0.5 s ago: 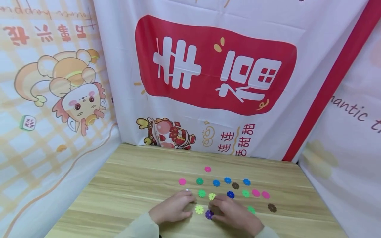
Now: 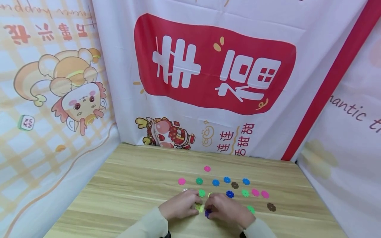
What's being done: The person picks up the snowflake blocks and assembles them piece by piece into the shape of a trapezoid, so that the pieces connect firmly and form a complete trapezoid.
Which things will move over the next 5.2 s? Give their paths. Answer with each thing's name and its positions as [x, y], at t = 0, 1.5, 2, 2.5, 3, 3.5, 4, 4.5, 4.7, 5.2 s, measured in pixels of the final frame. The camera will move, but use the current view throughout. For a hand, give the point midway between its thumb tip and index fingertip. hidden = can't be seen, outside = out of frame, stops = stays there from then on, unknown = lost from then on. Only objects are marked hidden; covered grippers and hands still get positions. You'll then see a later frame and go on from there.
yellow snowflake block: [201, 208] [198, 203] [200, 205] [200, 208] [202, 211] [200, 212] [192, 218] [185, 218] [186, 218] [186, 215]
purple snowflake block: [208, 213] [207, 200] [206, 201] [206, 204] [206, 205] [205, 206] [198, 210] [191, 211] [190, 210] [190, 207]
white snowflake block: [185, 190] [185, 190] [185, 190] [185, 190] [185, 190] [185, 190] [185, 190] [185, 190] [185, 193] [193, 195]
left hand: [198, 210] [195, 201] [196, 202] [197, 206] [199, 207] [201, 205] [195, 211] [187, 210] stops
right hand: [203, 213] [206, 201] [204, 202] [203, 206] [203, 206] [203, 206] [196, 204] [183, 190] [181, 190] [189, 195]

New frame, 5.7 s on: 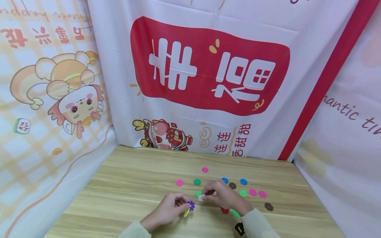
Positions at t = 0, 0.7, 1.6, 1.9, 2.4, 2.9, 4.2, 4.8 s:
yellow snowflake block: [187, 212] [190, 211] [191, 211] [189, 218] [186, 224] [185, 221] [190, 214] [187, 212]
purple snowflake block: [191, 206] [194, 205] [195, 204] [193, 212] [186, 216] [185, 214] [188, 208] hidden
white snowflake block: [201, 198] [201, 202] [200, 202] [196, 206] [191, 207] [188, 204] [188, 200] [191, 201]
pink snowflake block: [180, 183] [180, 183] [180, 183] [180, 183] [180, 183] [180, 183] [196, 188] [196, 195]
right hand: [198, 198] [198, 203] [198, 203] [194, 205] [190, 198] [177, 182] [193, 187] [194, 193]

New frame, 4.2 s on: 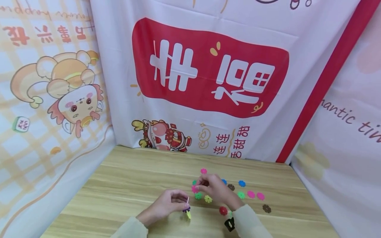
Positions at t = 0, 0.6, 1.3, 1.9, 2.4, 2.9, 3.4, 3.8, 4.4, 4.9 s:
yellow snowflake block: [189, 215] [186, 213] [187, 214] [187, 215] [187, 213] [187, 206] hidden hidden hidden [188, 208]
purple snowflake block: [186, 209] hidden hidden hidden hidden hidden [183, 195] hidden hidden hidden
white snowflake block: [188, 201] [190, 201] [191, 203] [191, 204] [191, 202] [191, 196] [190, 194] [191, 195] [192, 191] [192, 196]
pink snowflake block: [195, 189] [195, 196] [194, 198] [194, 199] [194, 197] [195, 191] [195, 191] [195, 192] [195, 188] [194, 192]
left hand: [186, 201] [189, 201] [191, 202] [192, 204] [191, 202] [192, 195] [191, 193] [192, 194] [193, 190] [194, 194]
right hand: [192, 188] [193, 194] [191, 195] [192, 196] [191, 195] [193, 190] [195, 191] [195, 191] [195, 186] [192, 190]

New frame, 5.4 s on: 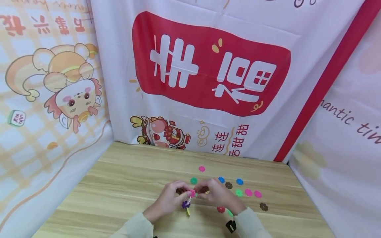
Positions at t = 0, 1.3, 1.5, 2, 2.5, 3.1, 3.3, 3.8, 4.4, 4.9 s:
yellow snowflake block: [188, 212] [190, 215] [192, 215] [192, 215] [192, 218] [192, 223] [193, 224] [195, 217] [193, 215] [193, 214]
purple snowflake block: [185, 204] [187, 208] [187, 207] [188, 207] [188, 210] [189, 214] [190, 215] [191, 211] [189, 208] [189, 208]
white snowflake block: [189, 200] [188, 200] [189, 200] [190, 200] [190, 203] [191, 207] [191, 208] [192, 205] hidden hidden
pink snowflake block: [192, 194] [190, 193] [191, 193] [192, 192] [193, 196] [193, 200] [195, 203] [193, 199] [190, 195] [191, 196]
right hand: [192, 193] [194, 189] [194, 188] [194, 186] [193, 189] [192, 195] [192, 197] [205, 196] [216, 207] [217, 204]

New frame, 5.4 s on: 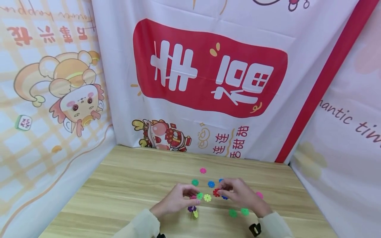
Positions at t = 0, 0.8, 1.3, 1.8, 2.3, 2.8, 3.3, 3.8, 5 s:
yellow snowflake block: [196, 214] [197, 214] [203, 218] [212, 216] [210, 211] [209, 210] [208, 211] [209, 214] [211, 216]
purple snowflake block: [192, 208] [193, 209] [198, 213] [205, 213] [204, 210] [202, 208] [201, 210] [202, 213] [203, 215]
pink snowflake block: [193, 197] [194, 198] [197, 201] [200, 204] [197, 202] [194, 201] [194, 203] [194, 204] [196, 207]
red snowflake block: [217, 192] [206, 192] [204, 191] [202, 192] [198, 191] stops
left hand: [198, 196] [200, 197] [202, 197] [199, 192] [195, 191] [192, 190] stops
right hand: [214, 192] [204, 191] [202, 191] [200, 191] [201, 190] [203, 196] [205, 198] [208, 190] [201, 193]

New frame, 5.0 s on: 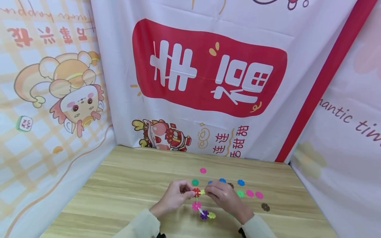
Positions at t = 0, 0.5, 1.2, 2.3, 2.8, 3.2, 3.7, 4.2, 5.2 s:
yellow snowflake block: [212, 216] [215, 213] [202, 209] [201, 207] [203, 207] [204, 209] [203, 209] [205, 208] [207, 199]
purple snowflake block: [204, 214] [208, 212] [195, 210] [195, 207] [196, 207] [197, 209] [197, 209] [199, 208] [201, 202]
white snowflake block: [201, 211] [203, 210] [191, 209] [190, 206] [192, 206] [193, 207] [193, 207] [195, 207] [195, 201]
pink snowflake block: [196, 206] [198, 206] [186, 206] [185, 203] [187, 203] [187, 204] [188, 204] [190, 204] [190, 199]
light green snowflake block: [196, 200] hidden hidden hidden hidden hidden hidden hidden [187, 197]
red snowflake block: [196, 192] [194, 192] [182, 193] [182, 191] [184, 191] [184, 192] [185, 192] [186, 191] [183, 195]
yellow snowflake block: [203, 192] [200, 192] [190, 193] [190, 191] [192, 191] [192, 192] [193, 192] [193, 192] [187, 192]
dark green snowflake block: [195, 182] [195, 182] [195, 182] [201, 187] [201, 186] [198, 189] [197, 190] [196, 189] [193, 185]
left hand: [192, 193] [195, 193] [189, 193] [189, 192] [191, 191] [191, 192] [191, 192] [192, 192] [189, 185]
right hand: [202, 192] [201, 191] [194, 184] [199, 185] [200, 185] [197, 187] [196, 188] [196, 188] [200, 180]

